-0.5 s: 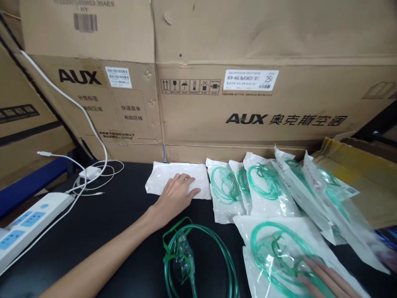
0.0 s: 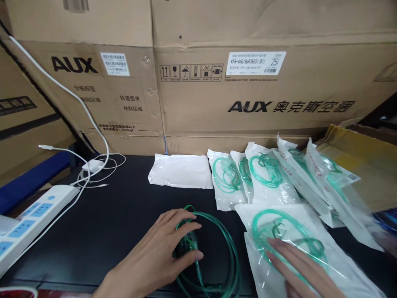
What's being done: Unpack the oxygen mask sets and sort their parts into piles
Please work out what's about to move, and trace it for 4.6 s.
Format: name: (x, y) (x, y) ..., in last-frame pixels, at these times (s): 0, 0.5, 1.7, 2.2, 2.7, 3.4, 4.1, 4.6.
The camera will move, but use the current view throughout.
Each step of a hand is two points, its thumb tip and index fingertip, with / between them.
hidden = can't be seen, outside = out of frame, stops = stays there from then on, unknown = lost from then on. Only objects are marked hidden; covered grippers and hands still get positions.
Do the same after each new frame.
coiled green tubing: (208, 257) (192, 260) hidden (201, 287) (211, 247) (200, 214) (125, 169) (127, 174)
clear green oxygen mask: (189, 243) (174, 249) hidden (126, 237) stops
green elastic strap: (186, 222) (171, 254) hidden (125, 249) stops
left hand: (197, 254)/(201, 227) (179, 267)/(185, 236) (163, 212)/(164, 202) (201, 244)/(203, 236) (190, 211)/(199, 203) (180, 198)/(186, 191) (108, 166)/(110, 165) (137, 183)/(143, 177)

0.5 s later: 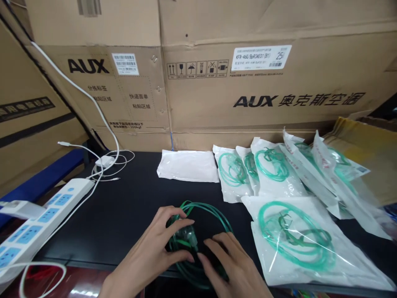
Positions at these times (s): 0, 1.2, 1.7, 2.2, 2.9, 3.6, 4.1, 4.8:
coiled green tubing: (202, 244) hidden (211, 269) (221, 231) (209, 201) (136, 163) (138, 167) (138, 174)
clear green oxygen mask: (184, 236) hidden (140, 223) (140, 223) (140, 223) (140, 223) (140, 223) (162, 232)
green elastic strap: (181, 240) hidden (142, 231) (142, 231) (142, 231) (142, 231) (142, 231) (148, 281)
left hand: (189, 252)/(194, 224) (174, 201)/(174, 193) (209, 232)/(211, 225) (199, 199)/(208, 193) (190, 188)/(195, 182) (120, 160)/(122, 159) (147, 176)/(152, 171) (153, 226)/(159, 226)

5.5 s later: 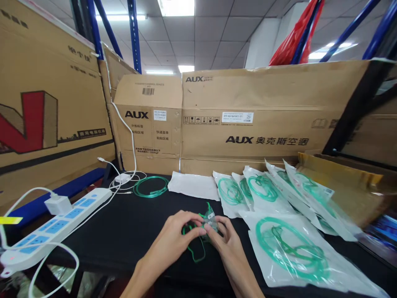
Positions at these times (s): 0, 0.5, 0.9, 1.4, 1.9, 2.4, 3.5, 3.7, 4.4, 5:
clear green oxygen mask: (209, 223) (220, 227) (216, 226) (225, 223) (219, 229) (213, 227) (222, 231) (220, 230) (220, 234) (217, 232)
green elastic strap: (197, 240) (192, 239) (198, 245) (178, 234) (147, 215) (114, 226) stops
metal nose clip: (211, 216) (221, 214) (223, 215) (225, 216) (216, 221) (207, 219) (216, 224) (214, 222) (216, 224) (208, 224)
left hand: (204, 229)/(206, 225) (179, 221)/(183, 224) (205, 220)/(209, 225) (176, 216)/(176, 205) (139, 221)/(144, 211) (210, 211)/(207, 229) (214, 228)/(216, 232) (213, 226)/(215, 232) (213, 226)/(214, 230) (211, 233)/(214, 223)
right hand: (207, 225)/(211, 221) (219, 221)/(216, 216) (215, 224)/(214, 215) (221, 222)/(224, 216) (212, 232)/(213, 219) (212, 233)/(210, 217) (217, 225)/(216, 218) (216, 225)/(214, 219) (218, 226)/(214, 220) (213, 229)/(211, 222)

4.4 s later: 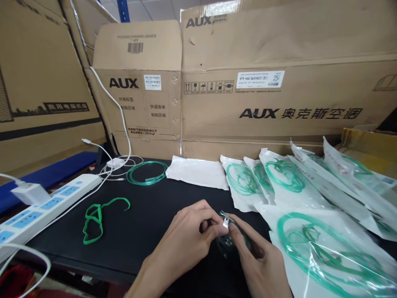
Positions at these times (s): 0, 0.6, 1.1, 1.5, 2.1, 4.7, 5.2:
white and clear plastic pouch: (329, 252) (329, 252) (329, 252) (329, 252) (329, 252) (196, 164) (194, 172)
clear green oxygen mask: (231, 234) (227, 233) (226, 233) (215, 218) (173, 189) stops
metal nose clip: (226, 222) (215, 222) (213, 223) (184, 226) (157, 230) stops
left hand: (223, 225)/(223, 230) (219, 235)/(223, 221) (216, 231)/(223, 217) (163, 237)/(165, 235) (156, 238)/(162, 224) (189, 160)/(187, 151) (204, 173)/(201, 168)
right hand: (228, 224)/(223, 215) (222, 231)/(219, 219) (222, 227)/(216, 220) (210, 219)/(210, 208) (174, 200)/(172, 176) unknown

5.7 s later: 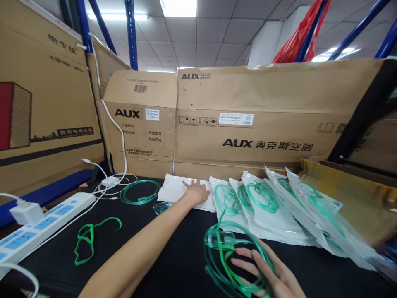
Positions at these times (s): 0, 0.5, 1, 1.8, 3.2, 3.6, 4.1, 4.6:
coiled green tubing: (239, 261) (216, 267) (210, 263) (209, 264) (208, 204) (145, 170) (137, 186) (140, 189)
clear green oxygen mask: (221, 240) (207, 233) (206, 245) (193, 242) (184, 244) (189, 246) (188, 248) (192, 256)
green elastic strap: (228, 261) (214, 259) (209, 255) (200, 273) (202, 258) (204, 259) (203, 260) (184, 286)
left hand: (212, 191)/(206, 185) (212, 225)/(213, 220) (208, 223)/(206, 227) (199, 241)/(201, 242) (187, 227)/(187, 239) (186, 227)/(187, 236) (185, 227)/(186, 237) (191, 230)/(195, 236)
right hand: (246, 240)/(242, 229) (238, 243)/(232, 234) (226, 250)/(220, 248) (226, 252)/(217, 252) (202, 176)/(215, 171) (139, 156)/(144, 159) (138, 190)/(137, 188) (186, 244)/(183, 233)

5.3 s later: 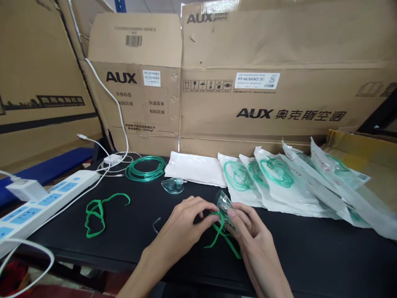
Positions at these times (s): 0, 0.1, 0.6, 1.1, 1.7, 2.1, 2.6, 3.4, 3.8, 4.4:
clear green oxygen mask: (226, 207) (225, 209) (230, 212) (237, 212) (242, 216) (236, 218) (248, 211) (221, 219) (226, 219) (226, 225)
green elastic strap: (222, 233) (225, 236) (214, 221) (217, 216) (220, 216) (221, 210) (206, 206) (104, 212) stops
left hand: (217, 219)/(220, 214) (219, 220)/(219, 219) (214, 220)/(215, 209) (203, 205)/(205, 211) (217, 216)/(217, 223) (217, 214)/(221, 209) (204, 187)/(205, 189) (166, 195)/(165, 197) (216, 206)/(218, 211) (216, 219)/(217, 217)
right hand: (229, 210)/(229, 205) (224, 213)/(225, 203) (229, 215)/(231, 206) (238, 213)/(240, 203) (241, 216)/(244, 205) (233, 220)/(233, 207) (248, 212)/(252, 204) (219, 225)/(217, 211) stops

